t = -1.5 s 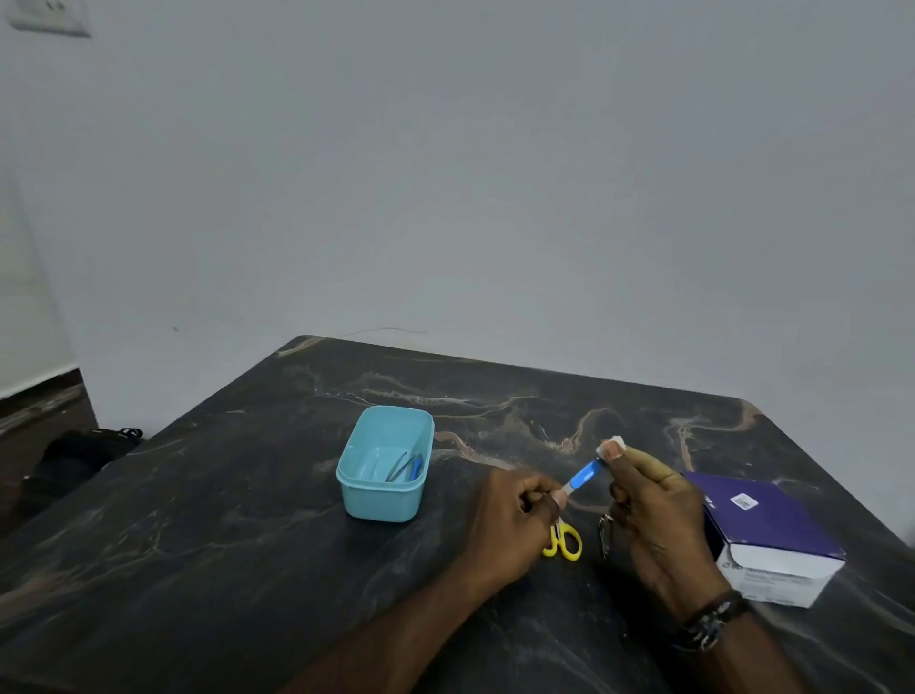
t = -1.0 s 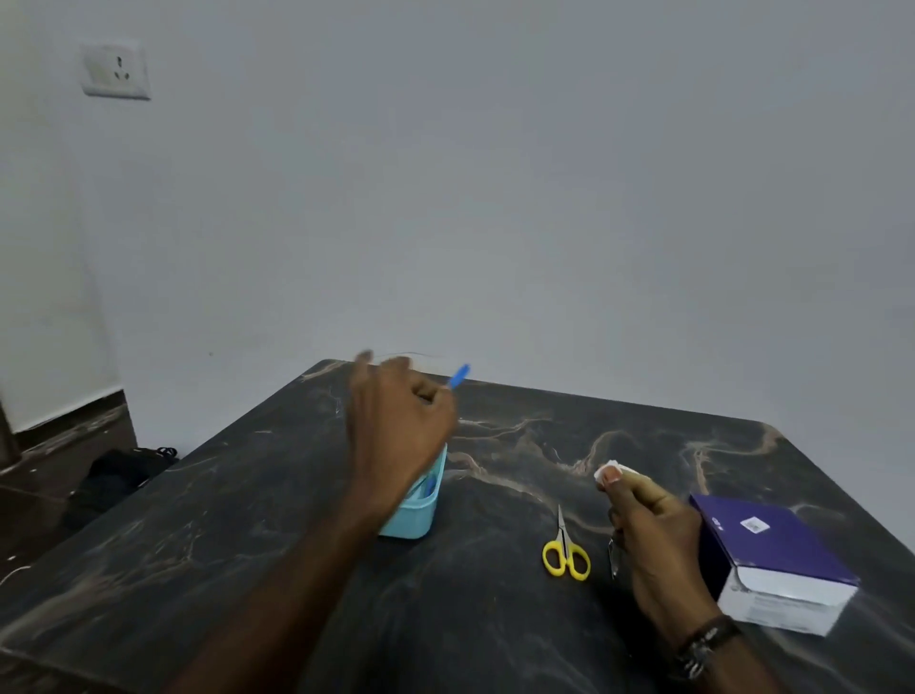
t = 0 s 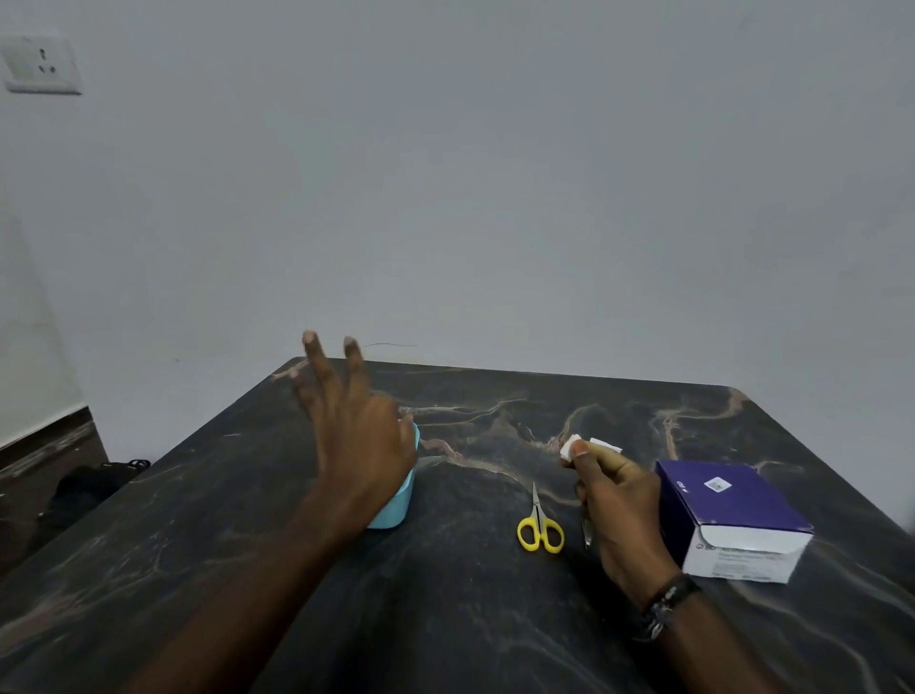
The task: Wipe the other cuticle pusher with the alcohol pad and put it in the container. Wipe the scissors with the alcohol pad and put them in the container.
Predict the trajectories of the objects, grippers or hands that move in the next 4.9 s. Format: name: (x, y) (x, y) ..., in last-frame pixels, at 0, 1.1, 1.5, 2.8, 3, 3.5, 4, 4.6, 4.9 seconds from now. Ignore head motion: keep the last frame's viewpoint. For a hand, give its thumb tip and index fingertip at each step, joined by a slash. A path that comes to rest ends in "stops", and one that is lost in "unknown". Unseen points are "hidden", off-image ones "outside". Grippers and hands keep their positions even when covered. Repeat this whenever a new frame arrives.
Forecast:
yellow-handled scissors: (539, 519) (537, 489) (539, 445) (502, 448) (489, 447) (520, 469) (525, 474) stops
white alcohol pad: (570, 448) (571, 454) (539, 470) (517, 487) (513, 493) (558, 453) (554, 456) (543, 465) (547, 463)
left hand: (410, 421)/(395, 424) (522, 494)/(516, 502) (518, 452)/(520, 456) (497, 444)/(493, 436) (495, 447)/(487, 433) (526, 468)/(517, 452) (533, 474)/(522, 459) (535, 478)/(524, 465) (535, 480)/(523, 467)
right hand: (574, 444)/(562, 447) (573, 450)/(567, 446) (544, 467)/(536, 467) (517, 484)/(509, 488) (513, 488)/(504, 492) (565, 451)/(554, 448) (559, 460)/(546, 454) (540, 470)/(529, 468) (542, 466)/(533, 469)

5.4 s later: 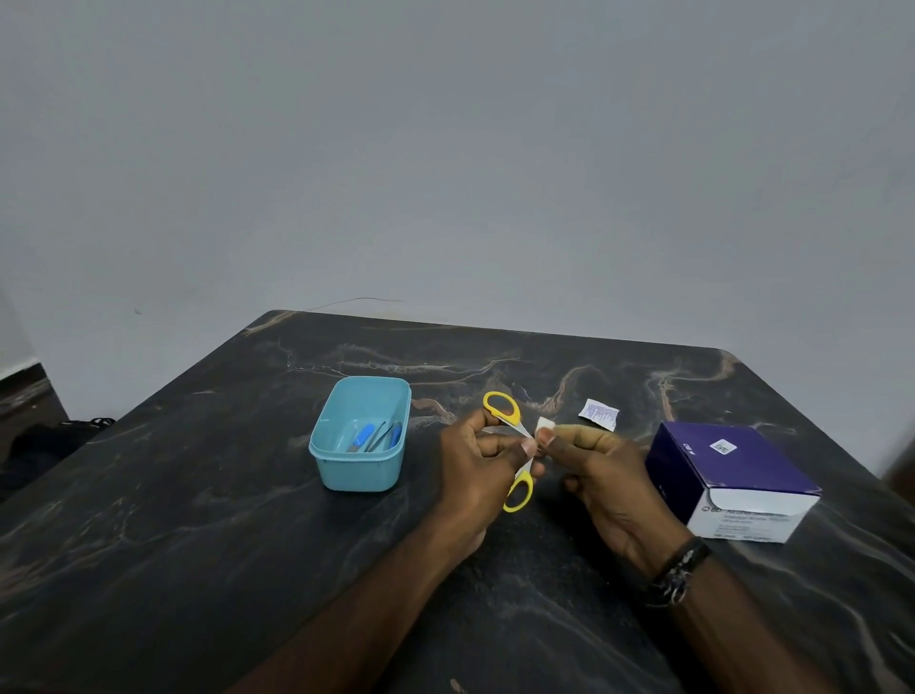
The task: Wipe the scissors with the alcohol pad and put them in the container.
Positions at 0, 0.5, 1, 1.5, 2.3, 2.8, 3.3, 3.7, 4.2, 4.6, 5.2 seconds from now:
yellow-handled scissors: (526, 442) (532, 442) (533, 443) (531, 442) (503, 425) (514, 420) (511, 419) (513, 419) (523, 427) (523, 428) (515, 426)
white alcohol pad: (545, 429) (555, 422) (562, 417) (554, 422) (559, 421) (534, 445) (534, 447) (533, 449) (527, 455) (525, 458) (521, 460)
left hand: (536, 441)/(525, 425) (538, 441)/(526, 428) (540, 441)/(527, 428) (539, 441)/(526, 429) (514, 416)/(499, 406) (514, 423)/(522, 408) (512, 420)/(520, 410) (513, 420)/(518, 407) (521, 431)/(531, 422) (520, 433)/(529, 429) (513, 427)/(520, 429)
right hand: (539, 432)/(530, 441) (548, 424)/(540, 435) (556, 418)/(547, 431) (550, 424)/(538, 435) (559, 419)/(547, 424) (535, 438)/(522, 452) (538, 437)/(523, 450) (536, 438)/(521, 451) (528, 443)/(518, 462) (522, 447)/(520, 469) (522, 453)/(517, 474)

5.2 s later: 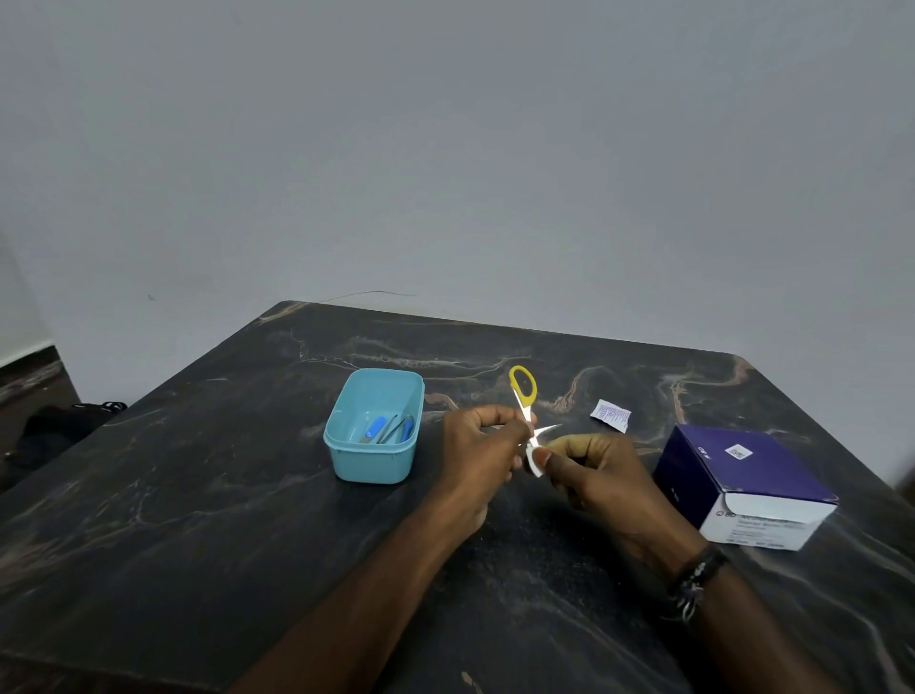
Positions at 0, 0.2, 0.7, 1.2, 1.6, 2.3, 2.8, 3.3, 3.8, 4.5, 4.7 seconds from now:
yellow-handled scissors: (529, 424) (537, 428) (532, 423) (521, 417) (516, 409) (558, 437) (554, 438) (557, 439) (555, 442) (564, 453) (556, 449)
white alcohol pad: (535, 458) (539, 458) (538, 453) (534, 458) (539, 451) (567, 427) (554, 436) (554, 435) (551, 440) (571, 423) (559, 432)
left hand: (528, 424)/(534, 426) (535, 432)/(543, 434) (531, 425)/(539, 425) (523, 416)/(529, 419) (515, 411)/(525, 411) (557, 445)/(558, 422) (551, 445)/(551, 403) (555, 447)/(548, 397) (553, 449)/(545, 401) (563, 461)/(560, 413) (556, 454)/(554, 409)
right hand: (536, 450)/(530, 471) (540, 449)/(534, 466) (537, 443)/(532, 466) (533, 447)/(528, 466) (538, 440)/(533, 462) (571, 421)/(558, 423) (559, 430)/(545, 438) (558, 428)/(546, 442) (554, 432)/(544, 454) (571, 416)/(560, 434) (561, 423)/(549, 443)

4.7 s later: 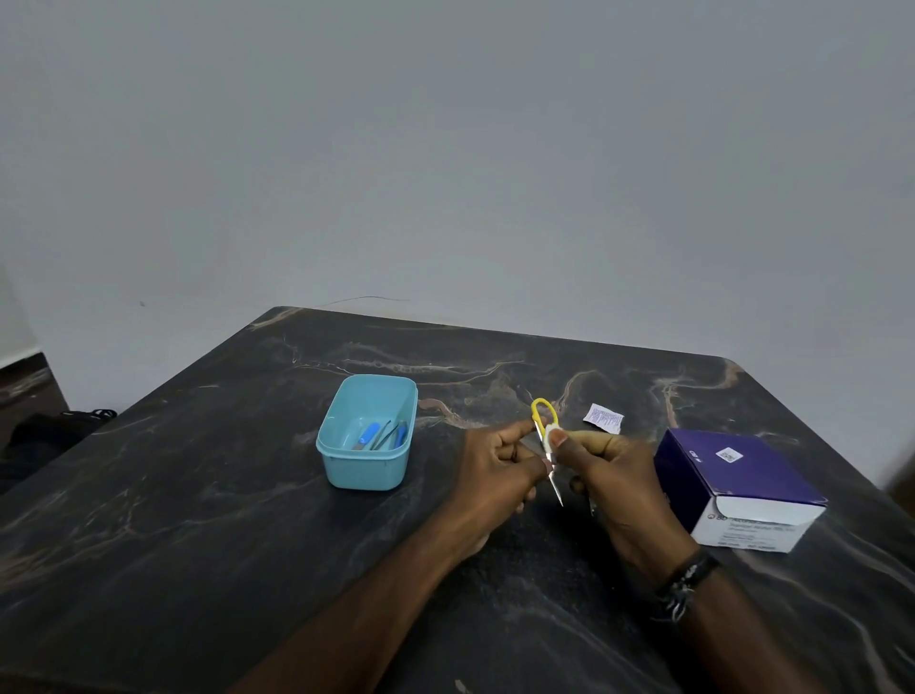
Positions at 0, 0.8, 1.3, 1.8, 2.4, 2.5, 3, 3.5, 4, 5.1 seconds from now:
yellow-handled scissors: (549, 454) (556, 470) (553, 469) (548, 471) (551, 473) (545, 465) (544, 464) (548, 463) (540, 461) (544, 467)
white alcohol pad: (552, 436) (566, 431) (561, 433) (558, 438) (565, 435) (560, 435) (560, 433) (578, 425) (572, 427) (561, 438)
left hand: (549, 459)/(547, 414) (555, 474)/(564, 426) (549, 473)/(561, 425) (542, 474)/(562, 429) (540, 475)/(559, 438) (537, 468)/(550, 427) (533, 465)/(552, 431) (539, 466)/(551, 431) (527, 465)/(546, 428) (531, 469)/(558, 442)
right hand: (554, 428)/(542, 448) (566, 426)/(554, 427) (563, 428)/(554, 430) (561, 432)/(551, 434) (566, 430)/(555, 433) (562, 429)/(552, 434) (561, 427)/(551, 435) (578, 421)/(565, 432) (574, 420)/(561, 425) (565, 426)/(554, 437)

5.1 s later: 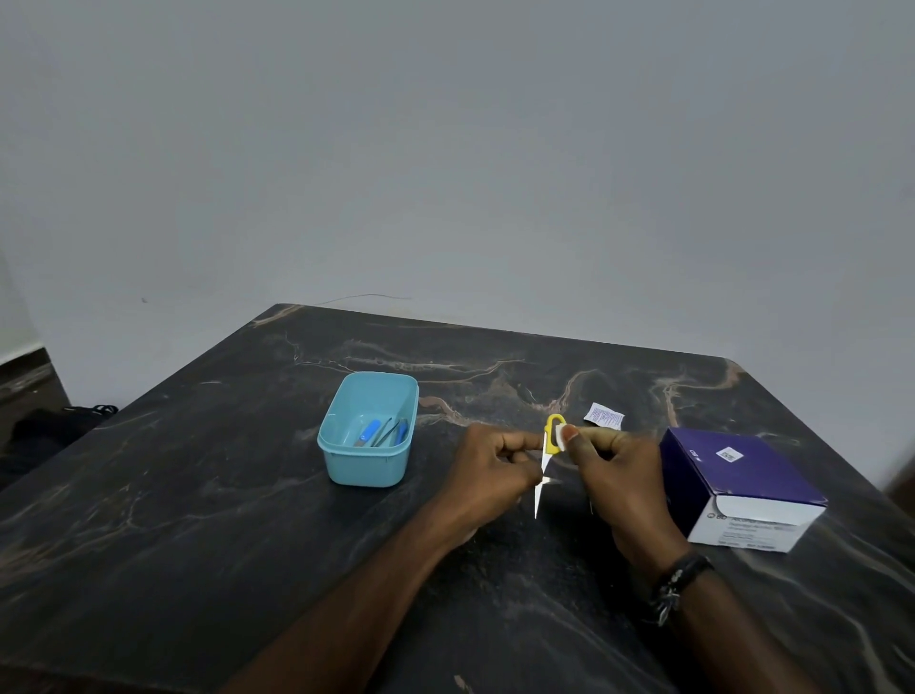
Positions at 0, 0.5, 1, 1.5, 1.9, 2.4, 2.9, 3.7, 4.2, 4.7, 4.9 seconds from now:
yellow-handled scissors: (545, 465) (553, 445) (508, 412) (503, 410) (520, 418) (509, 419) (513, 425) (514, 426) (513, 426) (510, 424) (527, 439)
white alcohol pad: (562, 436) (599, 419) (566, 433) (575, 428) (561, 435) (547, 447) (534, 451) stops
left hand: (532, 467)/(558, 440) (557, 455)/(545, 423) (521, 415)/(513, 414) (501, 414)/(493, 403) (514, 417)/(495, 387) (498, 413)/(491, 394) (500, 420)/(496, 400) (510, 417)/(501, 396) (510, 422)/(501, 399) (506, 420)/(497, 400) (521, 430)/(515, 411)
right hand: (566, 424)/(555, 435) (605, 407)/(588, 422) (569, 421)/(560, 448) (579, 416)/(568, 434) (560, 428)/(550, 433) (550, 439)/(539, 446) (542, 446)/(530, 457) (526, 456)/(519, 469) (523, 453)/(518, 470) (523, 453)/(520, 471) (527, 452)/(526, 472)

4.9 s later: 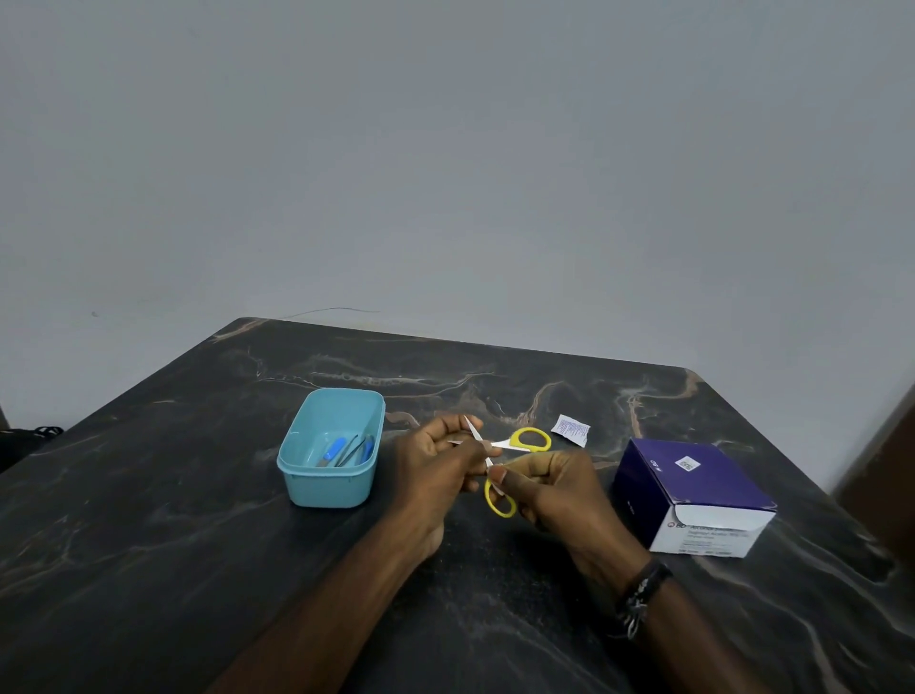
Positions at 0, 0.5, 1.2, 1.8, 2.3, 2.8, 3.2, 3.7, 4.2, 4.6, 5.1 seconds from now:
yellow-handled scissors: (493, 454) (497, 446) (509, 455) (511, 448) (516, 451) (522, 453) (524, 456) (525, 458) (524, 459) (485, 437) (461, 438)
white alcohol pad: (493, 468) (498, 462) (502, 463) (518, 444) (517, 441) (531, 433) (541, 428) (550, 427) (559, 427) (523, 442) (491, 462)
left hand: (487, 445)/(481, 426) (479, 428)/(484, 440) (495, 437)/(504, 464) (497, 438)/(509, 457) (500, 439)/(514, 461) (508, 445)/(518, 470) (509, 446)/(521, 469) (513, 448)/(518, 479) (514, 447)/(515, 474) (469, 412)/(478, 445) (465, 422)/(463, 423)
right hand: (493, 467)/(492, 487) (500, 459)/(499, 475) (499, 458)/(494, 476) (521, 441)/(504, 448) (522, 445)/(505, 447) (531, 430)/(518, 445) (538, 427)/(526, 440) (548, 426)/(534, 442) (557, 426)/(550, 436) (518, 441)/(515, 453) (491, 460)/(488, 475)

